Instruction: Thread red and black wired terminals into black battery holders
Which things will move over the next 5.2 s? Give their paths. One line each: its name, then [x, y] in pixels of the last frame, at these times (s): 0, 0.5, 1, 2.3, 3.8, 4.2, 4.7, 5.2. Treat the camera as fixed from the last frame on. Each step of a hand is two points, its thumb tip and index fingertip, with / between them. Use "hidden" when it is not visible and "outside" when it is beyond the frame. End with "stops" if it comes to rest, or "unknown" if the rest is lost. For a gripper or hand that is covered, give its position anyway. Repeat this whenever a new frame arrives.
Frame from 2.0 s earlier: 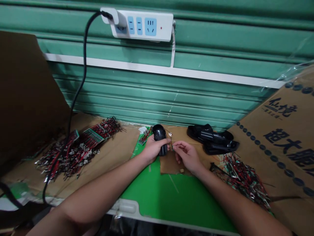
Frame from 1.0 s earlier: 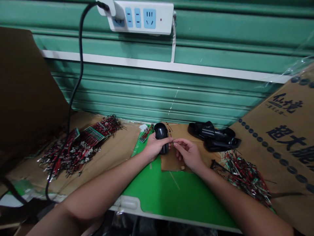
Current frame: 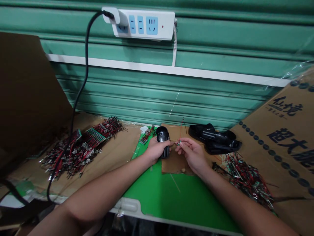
black battery holder: [163, 141] [164, 140] [165, 141] [170, 143] [172, 146] stops
red and black wired terminal: [178, 142] [176, 143] [175, 142] [180, 145] [176, 152] stops
left hand: [175, 143]/[169, 142] [177, 140]/[169, 141] [178, 143]/[170, 141] [176, 142]/[171, 139] [176, 144]/[175, 142] stops
right hand: [179, 143]/[179, 141] [175, 146]/[175, 144] [174, 144]/[175, 148] [177, 144]/[179, 140] [176, 147]/[176, 143] stops

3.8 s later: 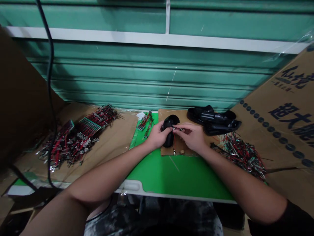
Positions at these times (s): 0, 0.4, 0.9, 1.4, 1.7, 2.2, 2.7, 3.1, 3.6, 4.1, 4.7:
black battery holder: [169, 130] [169, 130] [169, 131] [169, 130] [169, 130] [170, 131] [170, 131] [167, 128] [163, 125] [168, 128] [174, 135]
red and black wired terminal: [174, 136] [173, 135] [172, 136] [172, 135] [173, 135] [174, 137] [173, 136] [172, 134] [170, 130] [180, 122] [177, 127]
left hand: [173, 128]/[173, 126] [174, 128]/[172, 126] [173, 128]/[172, 126] [173, 128]/[171, 127] [174, 127]/[172, 125] [175, 129]/[173, 127] [175, 129]/[173, 126] [170, 126]/[167, 123] [166, 117]/[165, 121] [174, 132]/[171, 124] [178, 135]/[178, 126]
right hand: [174, 131]/[173, 127] [174, 130]/[172, 128] [176, 131]/[172, 128] [177, 130]/[171, 127] [175, 129]/[175, 127] [173, 129]/[173, 135] [173, 128]/[173, 134] [175, 130]/[174, 132] [174, 138]/[172, 137] [191, 117]/[190, 119] [184, 124]/[183, 126]

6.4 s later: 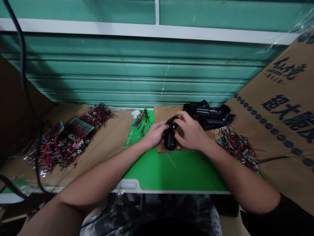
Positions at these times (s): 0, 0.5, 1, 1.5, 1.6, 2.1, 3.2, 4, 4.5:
black battery holder: [170, 134] [169, 133] [166, 131] [169, 122] [170, 123] [165, 116] [165, 111] stops
black battery holder: hidden hidden hidden [202, 108] [202, 108] [198, 110] [169, 133] [163, 146] [163, 146]
red and black wired terminal: hidden hidden hidden hidden hidden hidden hidden [152, 119] [168, 125]
left hand: [170, 126]/[172, 126] [169, 127]/[170, 127] [166, 128]/[170, 124] [167, 131]/[167, 117] [166, 136]/[170, 121] [165, 128]/[165, 120] [151, 124]/[145, 124] [152, 110]/[152, 113] [171, 126]/[171, 125]
right hand: [176, 132]/[172, 125] [175, 131]/[169, 125] [174, 139]/[168, 125] [176, 127]/[175, 121] [177, 127]/[176, 119] [193, 115]/[197, 105] [171, 142]/[158, 138] [170, 135]/[166, 131] [170, 131]/[169, 119]

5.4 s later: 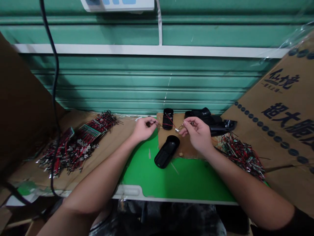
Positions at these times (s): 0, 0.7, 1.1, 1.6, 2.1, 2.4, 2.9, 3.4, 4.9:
red and black wired terminal: [174, 127] [182, 127] [183, 124] [176, 125] [173, 122] [177, 125] [180, 127] [180, 129] [176, 130]
left hand: [158, 124]/[158, 125] [157, 122]/[158, 125] [151, 125]/[150, 120] [173, 127]/[171, 131] [173, 129]/[171, 125] [175, 131]/[174, 128] [176, 132]/[173, 130] [173, 135]/[171, 135] [169, 127]/[167, 129]
right hand: [183, 121]/[185, 122] [186, 120]/[188, 121] [188, 119]/[189, 120] [181, 126]/[183, 126] [177, 132]/[180, 125] [174, 131]/[175, 132] [175, 130]/[176, 131] [176, 131]/[177, 134] [188, 141]/[190, 143]

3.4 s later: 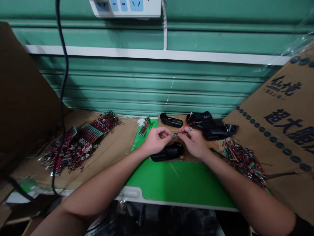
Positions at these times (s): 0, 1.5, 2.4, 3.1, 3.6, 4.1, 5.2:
red and black wired terminal: [182, 131] [178, 132] [175, 130] [178, 133] [177, 135] [178, 135] [178, 131]
left hand: [174, 137]/[173, 137] [171, 129]/[169, 131] [172, 128]/[169, 129] [177, 133]/[174, 136] [176, 131]/[173, 134] [174, 129]/[173, 129] [180, 155]/[172, 137]
right hand: [177, 134]/[178, 136] [189, 144]/[191, 146] [186, 135]/[180, 133] [178, 132]/[174, 131] [177, 133]/[175, 136] [177, 133]/[175, 137] [181, 130]/[180, 127]

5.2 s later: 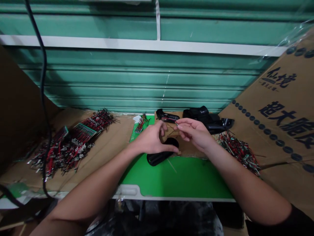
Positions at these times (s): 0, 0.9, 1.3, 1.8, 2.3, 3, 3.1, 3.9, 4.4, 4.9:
black battery holder: [163, 153] [165, 137] [167, 138] [166, 139] [166, 138] [167, 140] [168, 140] [164, 135] [165, 137] [172, 144]
red and black wired terminal: [175, 127] [166, 135] [165, 138] [165, 141] [165, 142] [166, 145] [167, 145] [174, 131] [176, 131] [176, 135]
left hand: [177, 151]/[168, 134] [167, 132]/[167, 131] [170, 133]/[169, 130] [172, 135]/[171, 129] [171, 133]/[170, 127] [176, 136]/[173, 128] [175, 136]/[173, 128] [168, 131]/[166, 126] [171, 135]/[168, 129] [179, 146]/[177, 134]
right hand: [177, 126]/[176, 123] [170, 134]/[169, 129] [170, 136]/[169, 131] [170, 138]/[170, 131] [170, 137]/[170, 131] [170, 135]/[171, 138] [169, 135]/[171, 139] [177, 130]/[177, 130] [178, 132]/[179, 131] [176, 129]/[177, 129]

